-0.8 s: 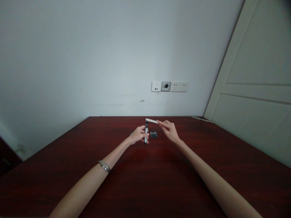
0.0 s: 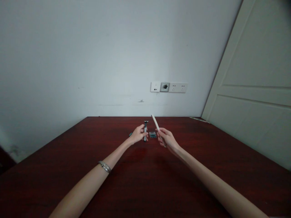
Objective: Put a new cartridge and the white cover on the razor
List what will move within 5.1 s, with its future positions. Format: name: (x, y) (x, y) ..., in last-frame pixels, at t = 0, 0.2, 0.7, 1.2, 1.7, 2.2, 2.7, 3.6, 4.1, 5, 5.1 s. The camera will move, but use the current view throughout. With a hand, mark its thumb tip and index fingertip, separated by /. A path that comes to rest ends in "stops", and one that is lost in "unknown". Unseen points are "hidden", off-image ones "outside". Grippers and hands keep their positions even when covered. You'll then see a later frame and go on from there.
white toothbrush: (158, 129) (155, 129) (153, 137) (152, 137) (153, 135) (150, 137) (153, 135) (151, 135) (152, 136) (151, 133) (152, 132)
right hand: (157, 130)/(156, 130) (154, 132)/(154, 133) (152, 137)/(152, 140) (151, 137)/(151, 140) (151, 136)/(152, 140) (149, 136)/(149, 140) (151, 135)/(151, 139) (150, 136)/(150, 140) (150, 135)/(150, 139) stops

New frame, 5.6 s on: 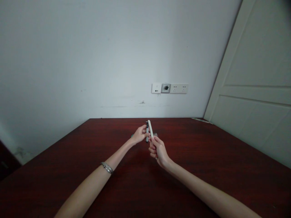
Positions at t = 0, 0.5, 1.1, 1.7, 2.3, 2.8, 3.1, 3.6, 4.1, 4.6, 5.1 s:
grey and black razor handle: (147, 132) (144, 125) (142, 130) (142, 129) (145, 129) stops
white toothbrush: (152, 137) (164, 117) (156, 130) (155, 129) (158, 128) (159, 128) (159, 129) (159, 129) (157, 130) (156, 128) (154, 130)
left hand: (152, 134)/(149, 131) (145, 128)/(147, 126) stops
right hand: (151, 136)/(151, 140) (164, 117)/(161, 122) (156, 128)/(159, 134) (157, 128)/(157, 133) stops

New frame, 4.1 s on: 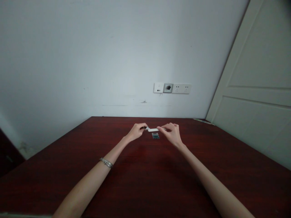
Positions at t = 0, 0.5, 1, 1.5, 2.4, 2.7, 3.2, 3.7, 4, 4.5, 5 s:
grey and black razor handle: (146, 128) (146, 128) (147, 127) (145, 130) (147, 138) (147, 137) (148, 138) (146, 136) stops
left hand: (144, 129)/(148, 130) (146, 129)/(149, 130) (145, 129)/(149, 130) (148, 134)/(147, 130) (151, 137)/(149, 136) (151, 137)/(149, 136) (152, 138)/(150, 137) (149, 136)/(149, 134) stops
right hand: (159, 127)/(160, 131) (160, 126)/(161, 129) (159, 126)/(159, 130) (163, 124)/(162, 129) (159, 126)/(158, 129) (159, 126)/(159, 129) (160, 126)/(159, 129) (159, 128)/(154, 126) stops

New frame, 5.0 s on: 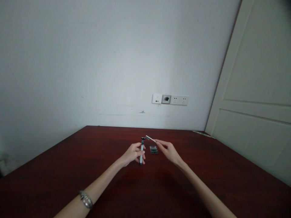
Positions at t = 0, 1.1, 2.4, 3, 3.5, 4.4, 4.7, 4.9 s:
white toothbrush: (156, 142) (155, 142) (155, 146) (155, 148) (155, 147) (153, 150) (149, 158) (152, 153)
right hand: (158, 143)/(153, 140) (157, 144)/(154, 139) (158, 148)/(153, 145) (157, 149)/(153, 145) (152, 145)/(152, 143) (150, 144)/(149, 148) (147, 150)/(147, 156) (147, 147)/(148, 152)

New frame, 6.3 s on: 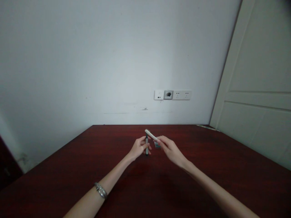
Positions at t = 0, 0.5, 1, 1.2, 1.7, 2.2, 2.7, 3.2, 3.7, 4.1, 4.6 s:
white toothbrush: (157, 140) (159, 135) (161, 136) (162, 137) (160, 136) (166, 134) (164, 151) stops
right hand: (157, 141)/(154, 145) (160, 134)/(160, 137) (162, 136)/(162, 137) (163, 136)/(163, 136) (162, 135)/(162, 137) (168, 136)/(164, 136) (164, 153)/(162, 152) (162, 155)/(159, 154) (163, 155)/(159, 153) (165, 153)/(160, 150) (160, 143)/(159, 143)

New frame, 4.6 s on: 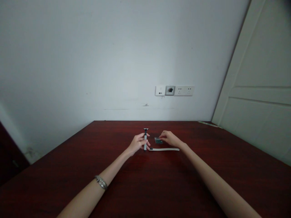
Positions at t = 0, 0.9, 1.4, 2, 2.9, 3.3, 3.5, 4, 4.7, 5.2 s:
grey and black razor handle: (145, 140) (146, 140) (146, 140) (146, 140) (145, 139) (146, 138) (146, 138) (146, 138) (145, 137) (144, 133)
dark razor cartridge: (159, 141) (158, 141) (157, 140) (158, 140) (159, 135) (159, 133) (158, 135) (152, 138) (151, 138) (155, 129)
left hand: (149, 140)/(149, 136) (149, 140)/(150, 137) (150, 141)/(150, 137) (150, 140)/(150, 137) (150, 139)/(148, 136) (151, 140)/(148, 136) (151, 139)/(148, 136) (151, 138)/(148, 135) (150, 138)/(147, 135) (149, 133)/(147, 131)
right hand: (161, 138)/(159, 139) (159, 140)/(158, 141) (159, 139)/(158, 142) (159, 139)/(160, 141) (161, 134)/(160, 136) (160, 131)/(159, 133) (158, 133)/(157, 136) (153, 137)/(152, 139) (155, 140)/(153, 136) (157, 131)/(155, 129)

